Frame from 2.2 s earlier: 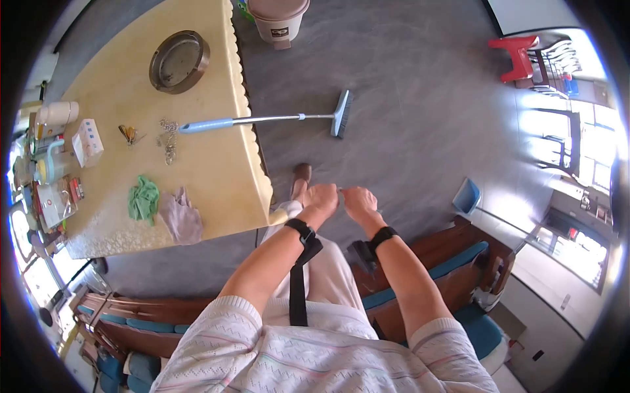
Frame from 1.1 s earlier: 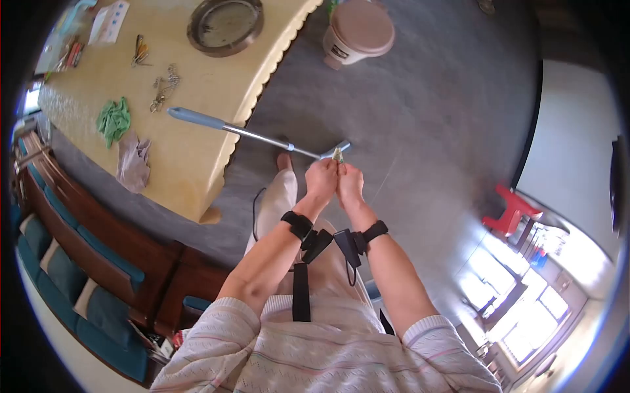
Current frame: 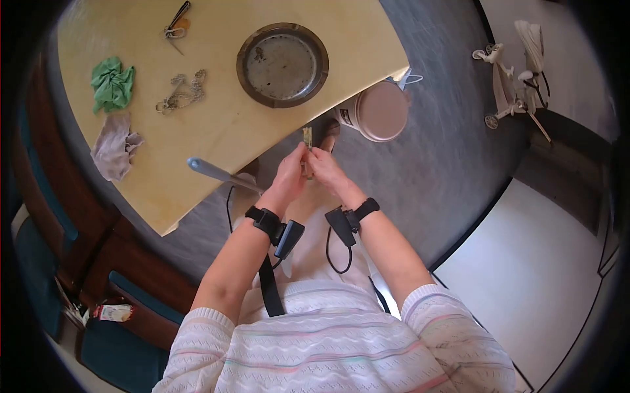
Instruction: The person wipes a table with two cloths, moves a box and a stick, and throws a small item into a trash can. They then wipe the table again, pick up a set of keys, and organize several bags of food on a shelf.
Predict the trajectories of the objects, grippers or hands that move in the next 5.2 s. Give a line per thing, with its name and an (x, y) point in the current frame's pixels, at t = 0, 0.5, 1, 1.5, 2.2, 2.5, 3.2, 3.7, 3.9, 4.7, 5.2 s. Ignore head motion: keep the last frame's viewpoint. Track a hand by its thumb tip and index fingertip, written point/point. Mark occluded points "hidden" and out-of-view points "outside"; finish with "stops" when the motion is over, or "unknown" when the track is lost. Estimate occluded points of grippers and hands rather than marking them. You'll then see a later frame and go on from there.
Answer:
blue-handled floor brush: (234, 180) (234, 180) (234, 180) (234, 180) (234, 176) (251, 204) (316, 210) (293, 143) (271, 145) (266, 138) (266, 138)
small yellowish scraps: (308, 142) (368, 134) hidden hidden hidden hidden hidden hidden hidden hidden hidden
silver metal chain: (183, 91) (183, 91) (183, 91) (183, 91) (185, 86) (187, 87) (211, 125) stops
pale pink cloth: (115, 146) (115, 146) (115, 146) (115, 146) (115, 146) (115, 146) (115, 146) (130, 150) (129, 154) (148, 142) (147, 142)
green cloth: (112, 84) (112, 84) (112, 84) (112, 84) (112, 84) (112, 84) (112, 84) (112, 84) (112, 84) (152, 16) (102, 77)
left hand: (301, 144)/(312, 153) (333, 151)/(330, 153) (320, 171)/(318, 168) (214, 204)/(218, 196) (172, 101)/(168, 91) (173, 101)/(171, 92) (178, 158)/(170, 142) (125, 161)/(123, 148) (118, 126)/(113, 103) (148, 32)/(155, 14) (88, 97)/(93, 81)
right hand: (306, 150)/(303, 159) (362, 132)/(361, 139) (370, 135)/(368, 139) (303, 166)/(303, 163) (225, 184)/(226, 169) (242, 202)/(244, 195) (306, 210)/(309, 210) (290, 144)/(299, 136) (252, 172)/(260, 162) (159, 155)/(151, 143) (159, 153)/(149, 142)

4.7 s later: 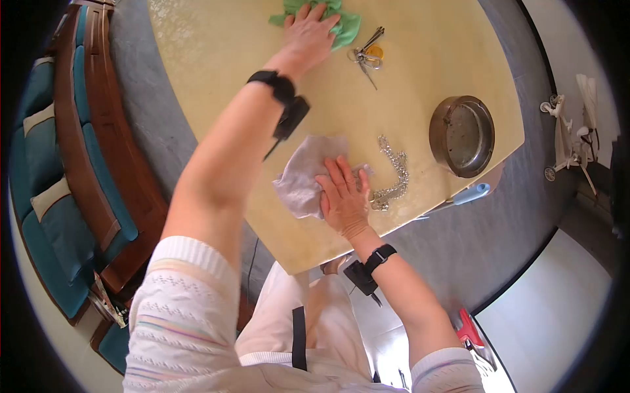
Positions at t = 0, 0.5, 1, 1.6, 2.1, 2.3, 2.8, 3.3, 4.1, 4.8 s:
green cloth: (325, 22) (241, 71) (258, 228) (213, 105) (270, 87) (250, 101) stops
keys with orange tag: (368, 55) (368, 55) (368, 55) (368, 55) (368, 55) (371, 51) (364, 86) (146, 226) (66, 138) hidden
left hand: (324, 39)/(335, 21) (220, 92)/(236, 72) (236, 237)/(251, 227) (208, 107)/(202, 108) (270, 96)/(267, 79) (355, 66)/(348, 54) (353, 86)/(346, 89) (133, 229)/(143, 229) (63, 131)/(67, 131) unknown
right hand: (325, 195)/(321, 179) (326, 193)/(320, 178) (327, 192)/(318, 178) (326, 194)/(318, 177) (325, 194)/(319, 179) (324, 195)/(319, 178) (324, 197)/(322, 183) (327, 194)/(319, 176) (274, 240)/(282, 238) (139, 79)/(152, 83)

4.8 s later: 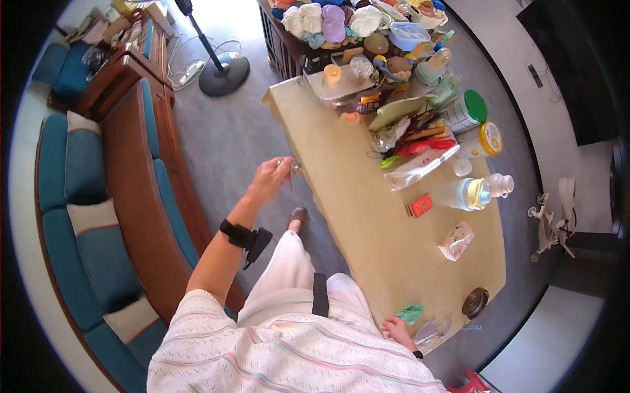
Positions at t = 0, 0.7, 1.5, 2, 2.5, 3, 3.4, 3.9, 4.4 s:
keys with orange tag: (293, 170) (289, 78) (295, 86) (293, 85) hidden hidden hidden hidden hidden
left hand: (289, 161)/(294, 163) (276, 74)/(286, 77) (293, 86)/(291, 80) (290, 107)/(290, 98) (409, 221)/(414, 201) (418, 214)/(424, 193) (417, 216)/(429, 198) (446, 253)/(450, 234) (451, 236)/(449, 233)
right hand: (385, 324)/(386, 322) (369, 307)/(368, 305) (366, 299)/(365, 299) (366, 306)/(364, 305) (392, 324)/(391, 322) (395, 331)/(394, 330) (401, 326)/(407, 325) (416, 305)/(422, 307) (415, 306)/(422, 309)

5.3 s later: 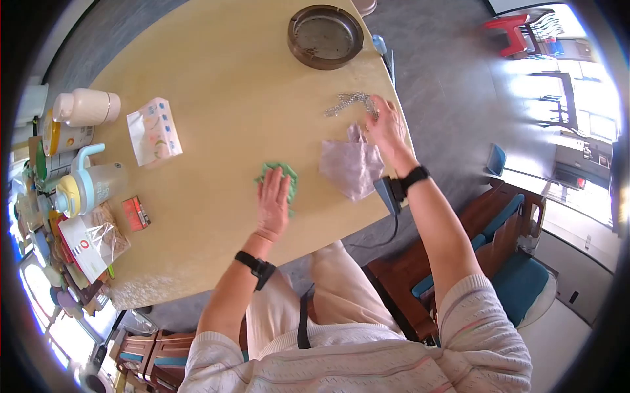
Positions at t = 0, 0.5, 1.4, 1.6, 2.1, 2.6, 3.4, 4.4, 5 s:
silver metal chain: (354, 102) (368, 119) (395, 151) (393, 150) (393, 150) (369, 155) (292, 153) stops
green cloth: (278, 183) (336, 93) (340, 99) (341, 97) (343, 97) (356, 96) (378, 89) (360, 93) (377, 94)
left hand: (285, 197)/(285, 174) (344, 102)/(352, 81) (350, 97)/(354, 78) (351, 97)/(356, 81) (351, 96)/(356, 82) (340, 112)/(332, 92) (278, 103)/(273, 82) stops
right hand: (364, 119)/(369, 106) (389, 134)/(392, 124) (401, 143)/(401, 136) (401, 142)/(402, 137) (404, 142)/(404, 136) (370, 158)/(365, 151) (373, 79)/(375, 74) (357, 79)/(360, 72) (371, 83)/(374, 77)

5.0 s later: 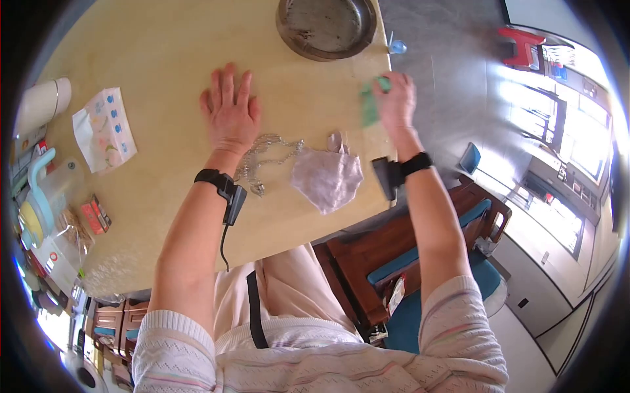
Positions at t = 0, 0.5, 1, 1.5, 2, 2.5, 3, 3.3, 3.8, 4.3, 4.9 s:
green cloth: (374, 99) (404, 161) (385, 166) (392, 169) stops
cream illustrated food bag: hidden hidden hidden (405, 350) (394, 345) (373, 335) (374, 335) (372, 334) (370, 333) (367, 332) (384, 341)
white and red snack bag: (396, 296) (396, 296) (396, 296) (396, 296) (396, 296) (396, 296) (397, 299) (396, 304) (397, 301) (403, 300) (369, 289)
red snack bag: hidden hidden hidden hidden (386, 314) (386, 314) (386, 314) (386, 314) (388, 316) (394, 314) (374, 307)
left hand: (254, 98)/(248, 71) (255, 96)/(251, 70) (258, 93)/(253, 71) (246, 78)/(240, 56) (265, 125)/(266, 100) (401, 311)/(407, 310) (396, 309)/(396, 309) (394, 316)/(393, 316) (392, 320)/(391, 314) (402, 313)/(402, 312) (363, 326)/(363, 322)
right hand: (371, 86)/(376, 79) (403, 154)/(406, 143) (388, 170)/(401, 155) (374, 280)/(381, 273) (370, 337)/(370, 336) (349, 345)/(341, 342) (351, 345)/(347, 341) (351, 344)/(348, 340) (351, 344)/(348, 339) (350, 345)/(348, 341) (373, 354)/(372, 350)

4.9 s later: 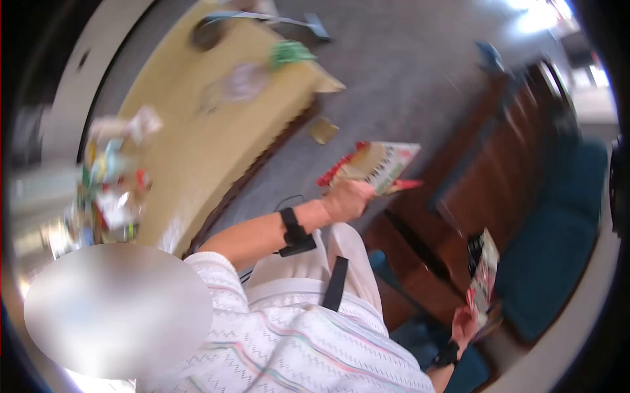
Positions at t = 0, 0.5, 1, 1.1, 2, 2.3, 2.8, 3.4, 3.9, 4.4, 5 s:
cream illustrated food bag: (482, 275) (313, 220) (134, 192) (127, 201) (130, 271) stops
white and red snack bag: (374, 165) (198, 241) (139, 260) (137, 261) (151, 318) (149, 308) (132, 260) (139, 237) stops
red snack bag: (394, 187) (200, 266) (143, 270) (140, 270) (151, 323) (146, 311) (127, 268) (139, 241) (148, 247) (146, 247) (154, 253)
left hand: (371, 206)/(367, 198) (175, 283)/(175, 278) (131, 291)/(130, 289) (129, 291)/(128, 290) (143, 340)/(142, 339) (141, 330)/(139, 328) (118, 283)/(117, 281) (134, 264)/(135, 267) (132, 262)/(133, 259) (133, 265)/(132, 255) (132, 267)/(133, 256)
right hand: (476, 309)/(471, 302) (363, 239)/(359, 235) (129, 191)/(133, 183) (121, 202)/(125, 197) (119, 279)/(123, 279) (115, 295)/(121, 288) (115, 267)/(117, 264) (129, 252)/(140, 255) (135, 250)/(138, 251) (132, 249)/(137, 251) (135, 248)/(138, 246)

